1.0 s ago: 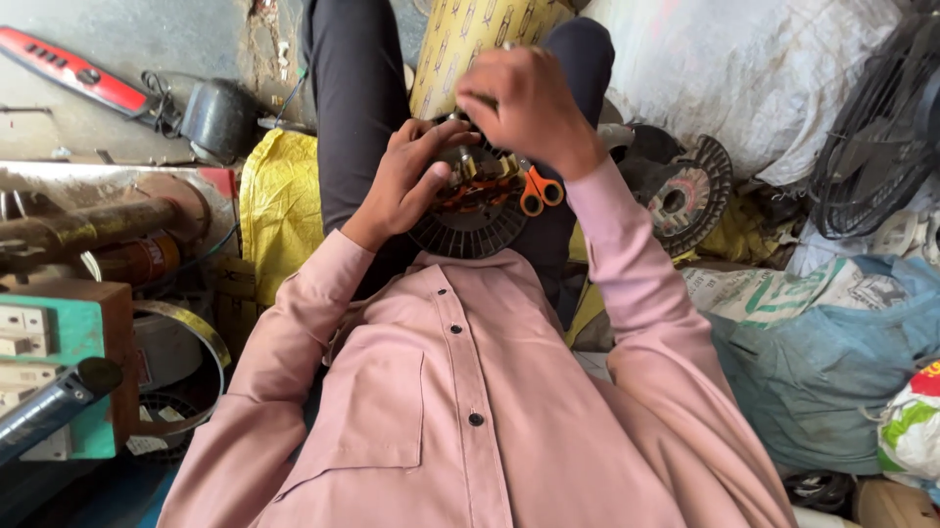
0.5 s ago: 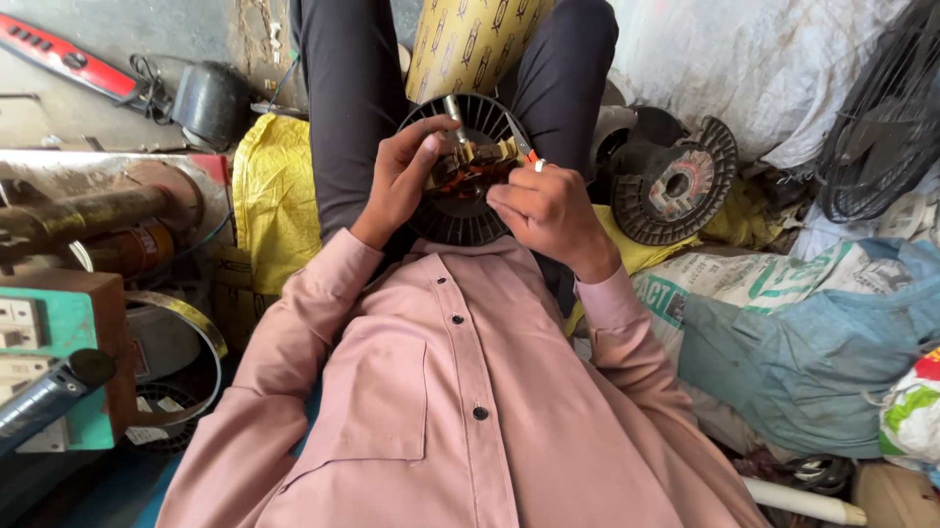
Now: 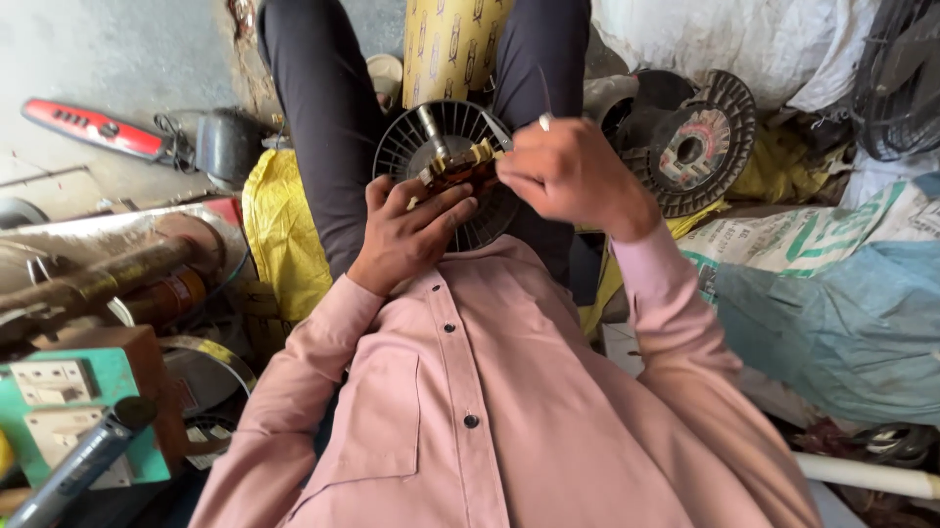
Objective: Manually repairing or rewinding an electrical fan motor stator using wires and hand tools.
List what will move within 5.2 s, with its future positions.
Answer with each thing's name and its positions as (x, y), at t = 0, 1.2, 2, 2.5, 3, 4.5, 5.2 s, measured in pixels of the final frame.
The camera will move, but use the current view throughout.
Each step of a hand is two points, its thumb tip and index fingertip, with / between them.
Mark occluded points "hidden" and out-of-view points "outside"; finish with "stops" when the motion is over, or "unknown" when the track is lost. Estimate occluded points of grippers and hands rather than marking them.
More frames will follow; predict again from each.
fan motor stator with copper coils and steel shaft: (458, 170) (454, 172) (446, 181) (450, 158) (455, 177) (430, 189) (435, 170)
blue-handled screwdriver: hidden (606, 236) (606, 236) (606, 236) (606, 236) hidden (658, 216)
left hand: (451, 215)/(474, 200) (442, 160)/(429, 127) (428, 187)/(434, 131) (451, 173)/(447, 124) (451, 220)/(458, 141) (450, 246)/(447, 205) (442, 205)/(452, 193)
right hand: (499, 173)/(509, 175) (481, 104)/(485, 104) (484, 100)/(489, 102) (472, 80)/(475, 82) (475, 97)/(479, 93) (614, 235)/(615, 222) (668, 212)/(678, 212)

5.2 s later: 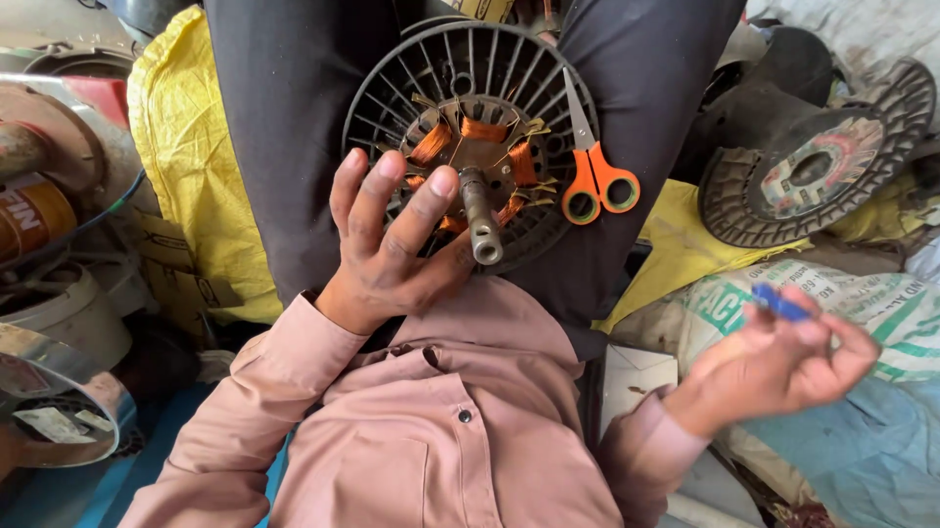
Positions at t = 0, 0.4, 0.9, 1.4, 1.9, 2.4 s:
blue-handled screwdriver: (775, 302) (648, 285) (642, 278) (596, 320) (550, 325) (562, 318)
left hand: (468, 222)/(490, 215) (460, 224)/(463, 209) (475, 218)/(484, 194) (473, 217)/(486, 195) (458, 223)/(492, 205) (486, 217)/(486, 200)
right hand: (798, 307)/(809, 308) (690, 290)/(690, 274) (693, 283)/(693, 271) (636, 349)/(670, 345) (565, 364)/(570, 381) (573, 354)/(579, 369)

